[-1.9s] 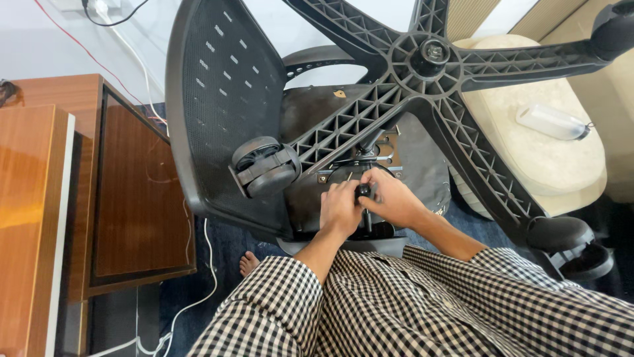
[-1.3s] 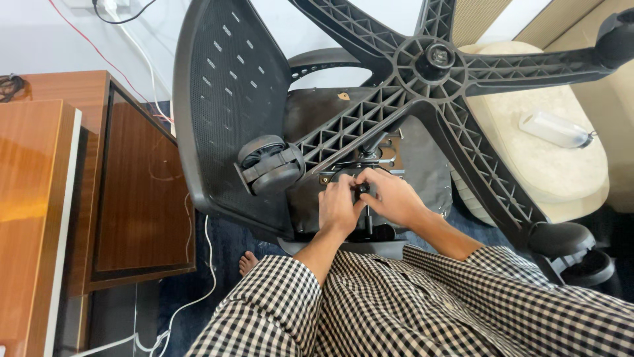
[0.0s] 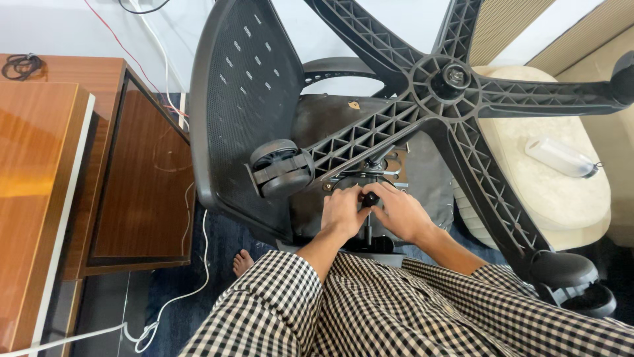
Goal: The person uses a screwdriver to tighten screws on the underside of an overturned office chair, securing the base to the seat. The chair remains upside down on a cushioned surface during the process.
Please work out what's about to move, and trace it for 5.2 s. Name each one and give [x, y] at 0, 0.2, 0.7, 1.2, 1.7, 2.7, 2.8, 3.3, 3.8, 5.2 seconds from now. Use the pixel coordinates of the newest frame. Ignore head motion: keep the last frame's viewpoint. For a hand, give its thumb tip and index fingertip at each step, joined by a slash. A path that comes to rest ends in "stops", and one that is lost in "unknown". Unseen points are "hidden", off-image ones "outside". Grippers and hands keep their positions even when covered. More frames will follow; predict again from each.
left hand: [368, 210]/[363, 195] [369, 216]/[367, 199] [370, 218]/[364, 202] [369, 218]/[359, 196] [372, 216]/[370, 200] [368, 216]/[369, 193] [370, 219]/[370, 206] [370, 217]/[372, 199] [372, 222]/[372, 200] [371, 214]/[362, 198]
right hand: [374, 210]/[367, 191] [369, 211]/[378, 195] [371, 214]/[369, 197] [365, 212]/[363, 197] [367, 211]/[372, 197] [370, 213]/[375, 195] [366, 214]/[383, 202] [366, 214]/[376, 201] [370, 213]/[379, 200] [365, 212]/[365, 196]

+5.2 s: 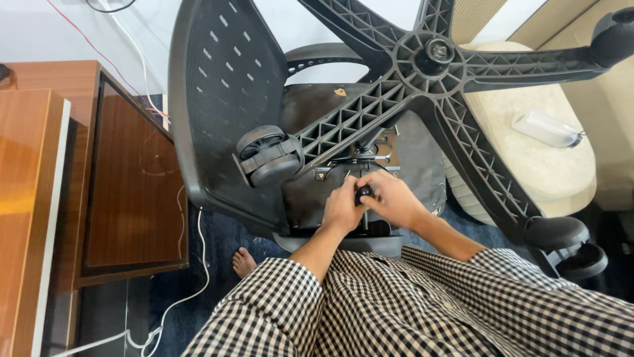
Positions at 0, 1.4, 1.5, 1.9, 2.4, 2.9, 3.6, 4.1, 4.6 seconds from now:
left hand: [369, 203]/[358, 187] [367, 198]/[363, 178] [369, 200]/[363, 183] [373, 197]/[366, 174] [369, 196]/[365, 177] [368, 198]/[365, 180] [372, 203]/[368, 180] [368, 199]/[367, 175] [371, 203]/[369, 184]
right hand: [363, 200]/[362, 185] [368, 190]/[370, 176] [364, 195]/[371, 180] [367, 196]/[366, 183] [367, 193]/[372, 178] [368, 193]/[369, 178] [365, 196]/[373, 182] [364, 192]/[372, 176] [367, 198]/[378, 183]

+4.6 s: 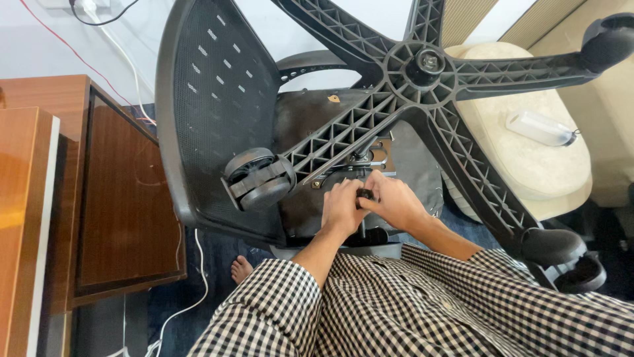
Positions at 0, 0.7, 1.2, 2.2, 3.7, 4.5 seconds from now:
left hand: [368, 208]/[365, 189] [366, 202]/[355, 166] [366, 206]/[359, 185] [369, 208]/[362, 193] stops
right hand: [364, 204]/[373, 189] [364, 202]/[358, 185] [360, 204]/[362, 186] [362, 203]/[377, 192] [359, 203]/[372, 187] [360, 207]/[371, 190]

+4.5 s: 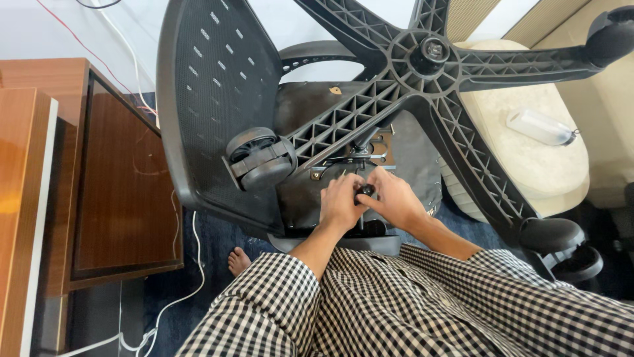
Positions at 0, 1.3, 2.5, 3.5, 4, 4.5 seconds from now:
right hand: [362, 200]/[373, 184] [363, 198]/[360, 181] [361, 199]/[367, 184] [359, 198]/[371, 181] stops

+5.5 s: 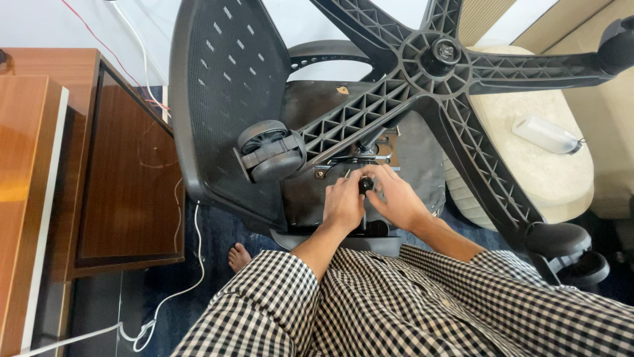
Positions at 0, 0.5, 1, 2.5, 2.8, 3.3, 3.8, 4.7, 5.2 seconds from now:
left hand: [361, 197]/[363, 176] [370, 207]/[365, 187] [364, 199]/[364, 179] [364, 200]/[365, 184] [366, 200]/[364, 182] [363, 197]/[366, 179] [362, 202]/[365, 181] [365, 201]/[365, 183] [360, 197]/[365, 179]
right hand: [369, 196]/[364, 173] [364, 198]/[378, 184] [367, 197]/[365, 176] stops

